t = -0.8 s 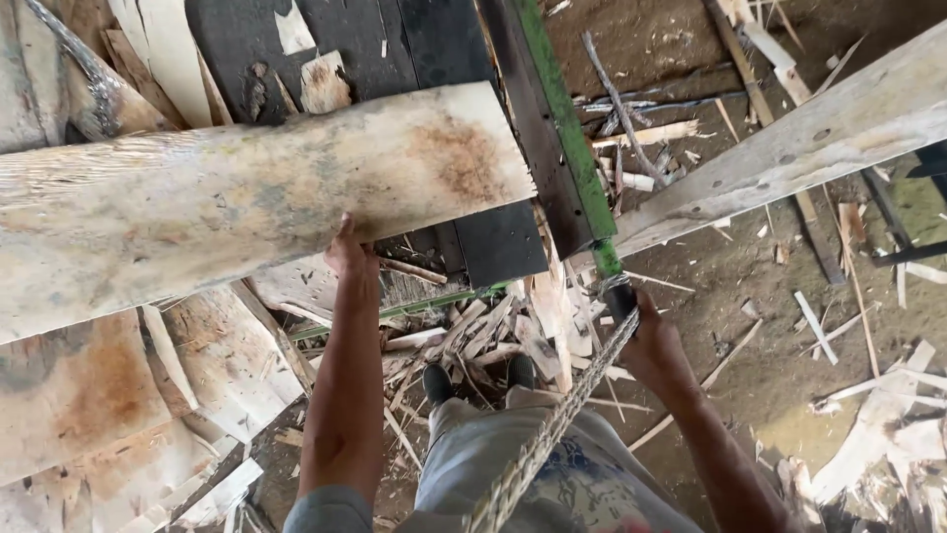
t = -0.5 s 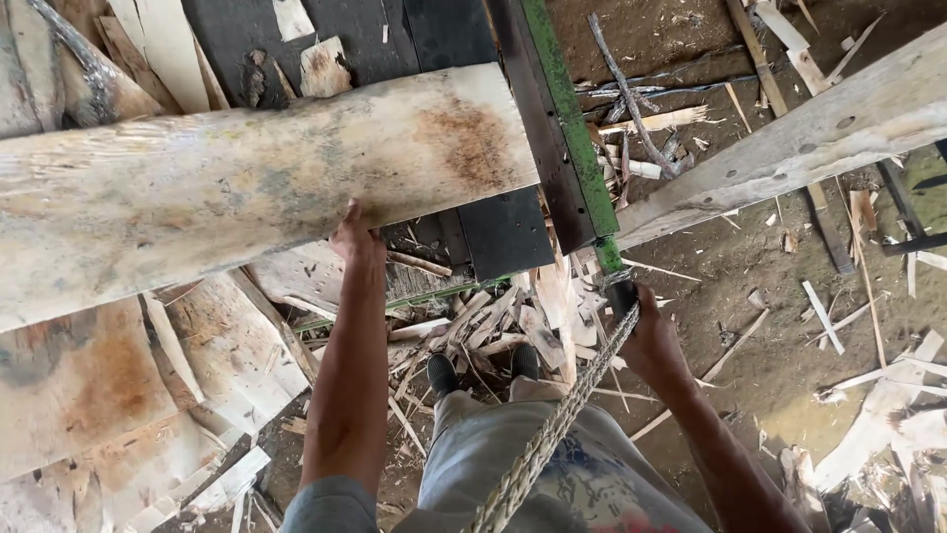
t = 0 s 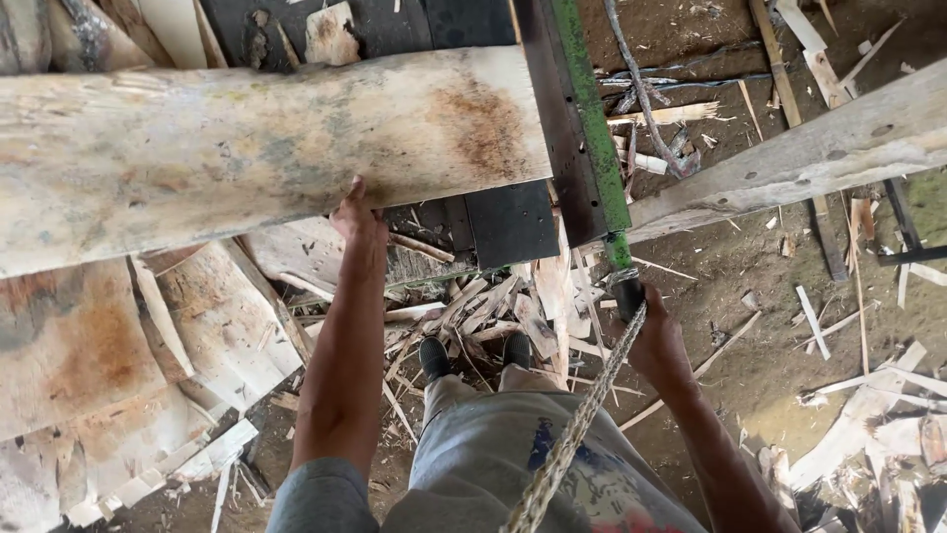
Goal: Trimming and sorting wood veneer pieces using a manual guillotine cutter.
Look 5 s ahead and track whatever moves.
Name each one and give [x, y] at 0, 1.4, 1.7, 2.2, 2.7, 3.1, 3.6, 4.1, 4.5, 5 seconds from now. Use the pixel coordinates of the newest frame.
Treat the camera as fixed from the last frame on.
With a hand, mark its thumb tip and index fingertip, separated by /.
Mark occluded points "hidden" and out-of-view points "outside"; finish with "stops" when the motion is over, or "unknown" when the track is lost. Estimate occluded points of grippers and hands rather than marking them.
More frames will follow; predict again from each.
long pale veneer sheet with brown stain: [254, 154] [255, 170] [255, 170] [255, 170] [141, 197] [67, 293] [142, 387] outside outside outside
green guillotine blade arm with handle: [580, 126] [605, 106] [705, 66] [627, 92] [531, 133] [480, 113] [522, 120] stops
left hand: [356, 177]/[355, 186] [653, 299]/[688, 284] [761, 281]/[810, 278] [490, 249]/[506, 249] [380, 210]/[376, 221] [320, 309]/[320, 307] [263, 436]/[255, 425] [90, 532]/[74, 525] outside outside
right hand: [614, 321]/[635, 285] [634, 326]/[644, 307] [699, 324]/[698, 297] [622, 328]/[636, 295] [621, 344]/[633, 334] [655, 334]/[635, 318] [488, 376]/[484, 346] unknown

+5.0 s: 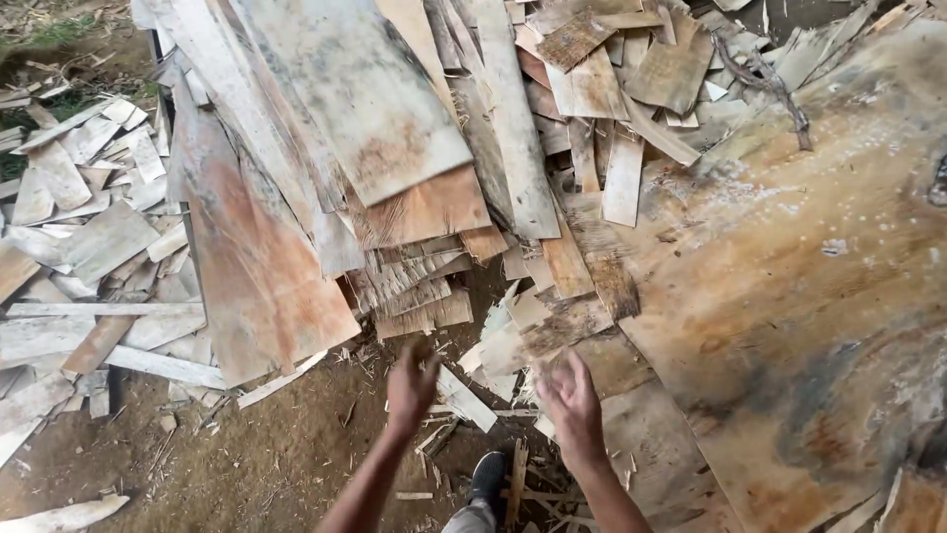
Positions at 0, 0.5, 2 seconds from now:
left hand: [434, 353]/[425, 344] [556, 449]/[565, 429] outside
right hand: [538, 381]/[562, 348] [555, 509]/[556, 490] outside

